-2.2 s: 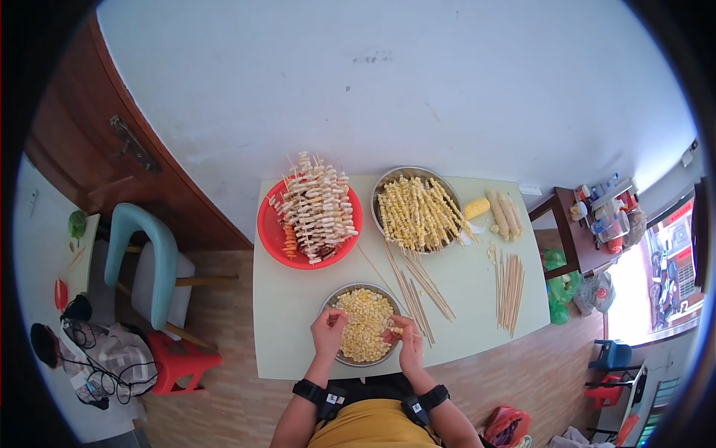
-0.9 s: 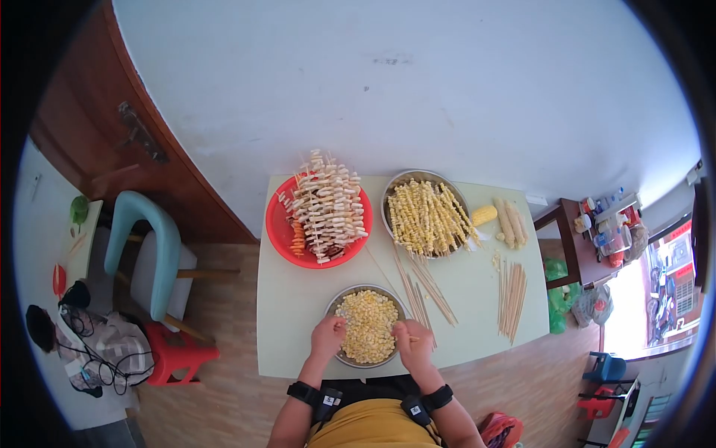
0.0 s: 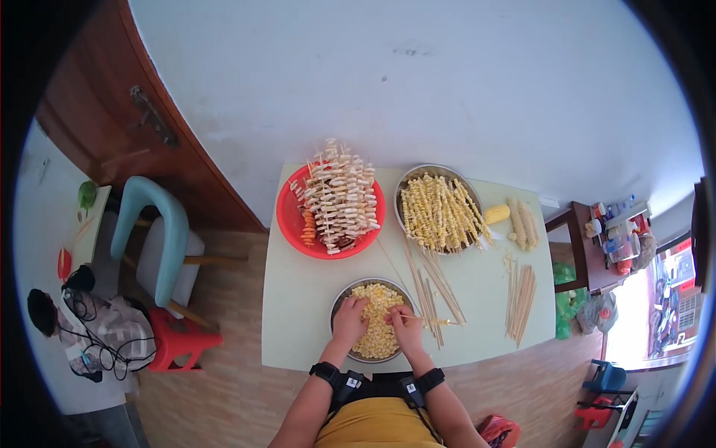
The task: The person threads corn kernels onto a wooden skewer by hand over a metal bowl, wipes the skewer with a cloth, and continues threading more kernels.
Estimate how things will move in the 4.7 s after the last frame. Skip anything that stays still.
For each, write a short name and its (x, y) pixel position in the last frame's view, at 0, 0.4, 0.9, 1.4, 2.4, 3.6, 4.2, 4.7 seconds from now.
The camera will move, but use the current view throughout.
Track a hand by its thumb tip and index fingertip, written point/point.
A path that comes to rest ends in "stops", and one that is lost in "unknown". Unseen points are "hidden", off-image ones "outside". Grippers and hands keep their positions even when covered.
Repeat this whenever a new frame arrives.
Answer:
wooden skewer with corn kernels: (425, 319) (432, 333) (434, 334) (434, 331) (407, 329) (401, 320) (406, 319) (414, 318)
left hand: (366, 314)/(365, 305) (365, 318)/(366, 311) (368, 323)/(368, 315) (366, 315)/(366, 312) (364, 317)/(365, 315) (370, 312)/(372, 310) (383, 316)/(387, 313) (395, 322)/(400, 315)
right hand: (395, 311)/(390, 312) (399, 320)/(394, 321) (398, 324)/(393, 325) (398, 319)/(391, 320) (381, 320)/(380, 320) (411, 308)/(393, 316) (419, 313)/(399, 306) (425, 309)/(407, 304)

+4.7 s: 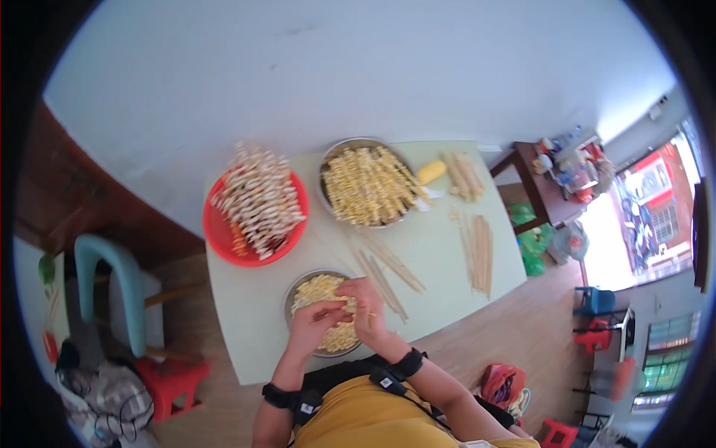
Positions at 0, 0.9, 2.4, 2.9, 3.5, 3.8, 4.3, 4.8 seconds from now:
wooden skewer with corn kernels: (356, 307) (346, 287) (325, 250) (319, 250) (339, 272) (333, 277) (334, 282) (395, 314)
white tissue cloth: (426, 198) (426, 198) (330, 355) (344, 365) (357, 312) (359, 315) (349, 320) (388, 345)
left hand: (339, 315)/(344, 306) (342, 309)/(338, 308) (324, 281)/(326, 285) (319, 281)/(324, 286) (330, 303)/(337, 300) (342, 312)/(348, 304) (338, 316)/(345, 313) (380, 340)/(383, 339)
right hand: (360, 297)/(343, 294) (402, 271)/(397, 266) (343, 357)/(333, 351) (350, 361)/(342, 361) (365, 305)/(350, 303) (366, 309)/(350, 306) (367, 307)/(359, 301) (372, 278)/(368, 270)

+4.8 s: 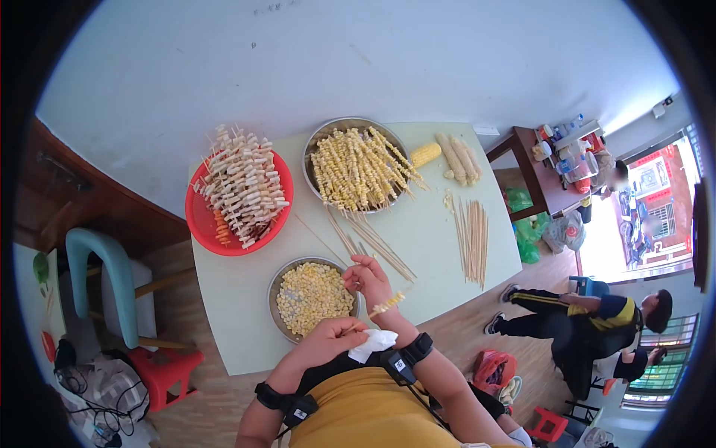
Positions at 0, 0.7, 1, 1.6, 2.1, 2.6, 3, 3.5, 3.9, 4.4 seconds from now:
wooden skewer with corn kernels: (380, 309) (366, 297) (315, 275) (343, 284) (380, 316) (408, 347) (381, 325) (403, 332) (334, 272) (330, 262)
white tissue cloth: (373, 344) (355, 341) (322, 319) (341, 329) (363, 350) (374, 364) (355, 353) (374, 358) (338, 318) (354, 300)
left hand: (364, 338)/(368, 336) (348, 333)/(355, 330) (311, 311)/(321, 308) (328, 320)/(334, 318) (357, 346)/(362, 345) (372, 365)/(376, 363) (351, 349)/(356, 347) (374, 355)/(378, 353) (331, 313)/(338, 313) (337, 297)/(342, 293)
right hand: (358, 269)/(354, 259) (359, 264)/(351, 257) (369, 261)/(358, 252) (361, 270)/(350, 265) (360, 269)/(347, 267) (353, 270)/(343, 270) (358, 265)/(347, 264) (355, 267)/(346, 266) (362, 269)/(352, 269) (358, 288)/(351, 291)

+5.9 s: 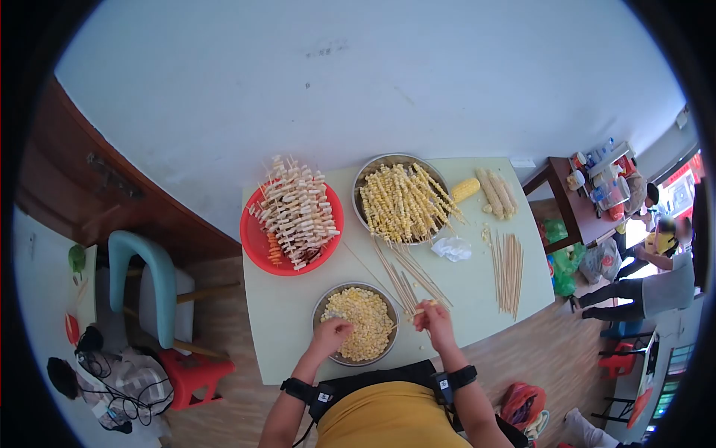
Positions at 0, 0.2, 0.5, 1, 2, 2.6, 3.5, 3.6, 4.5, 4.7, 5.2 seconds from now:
wooden skewer with corn kernels: (405, 314) (432, 308) (426, 306) (402, 319) (402, 329) (391, 328) (416, 323) stops
left hand: (352, 333)/(352, 329) (343, 324)/(340, 320) (343, 321)/(340, 316) (345, 327)/(341, 326) (342, 322)/(343, 317) stops
right hand: (425, 303)/(418, 309) (433, 303)/(431, 308) (421, 302)/(419, 305) (396, 321)/(399, 318) (385, 324)/(382, 329) (381, 324)/(378, 328) (417, 316)/(405, 321) (416, 315)/(404, 321) (411, 316)/(400, 322) (416, 318)/(403, 323) (421, 317)/(408, 323)

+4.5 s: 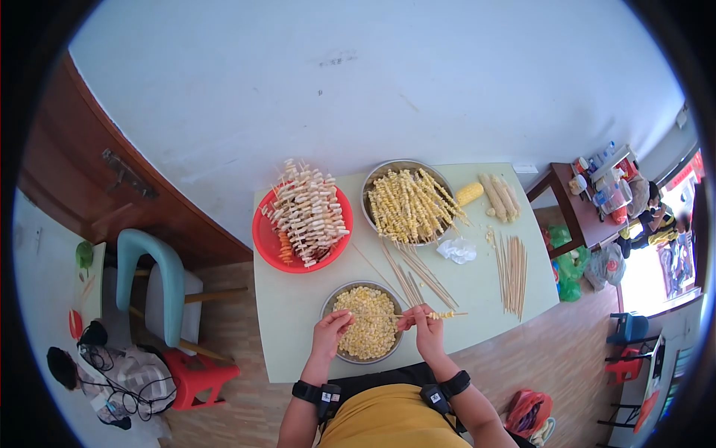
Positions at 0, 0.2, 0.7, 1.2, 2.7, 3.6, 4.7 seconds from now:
wooden skewer with corn kernels: (416, 316) (418, 317) (422, 317) (420, 314) (416, 323) (405, 329) (396, 318)
right hand: (417, 309)/(406, 315) (422, 311)/(409, 316) (427, 310)/(414, 317) (431, 306)/(416, 315) (405, 317)/(397, 321) (390, 323)/(388, 328) (405, 312)/(396, 311)

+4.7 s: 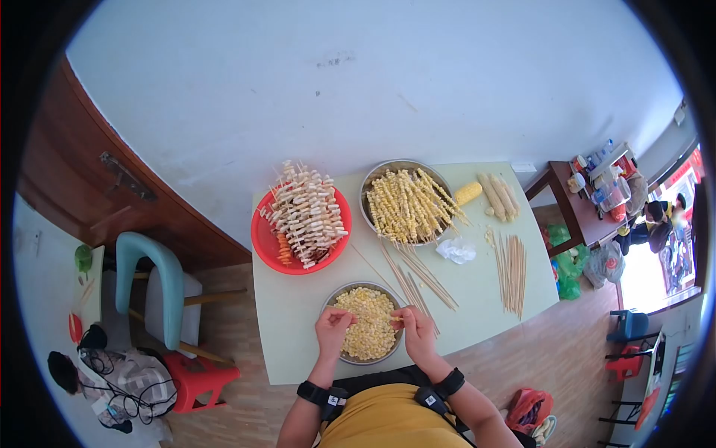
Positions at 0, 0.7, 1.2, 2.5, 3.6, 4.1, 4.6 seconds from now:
wooden skewer with corn kernels: (396, 319) (419, 319) (378, 309) (412, 320) (400, 321) (392, 322) (384, 327)
left hand: (348, 316)/(345, 314) (349, 336)/(343, 328) (359, 334)/(353, 329) (345, 321)/(342, 314) (345, 314)/(344, 312) stops
right hand: (405, 313)/(396, 312) (419, 309)/(422, 317) (367, 311)/(372, 310) (386, 318)/(384, 320) (373, 317)/(372, 318) (370, 318)/(371, 320) (360, 320)/(362, 319)

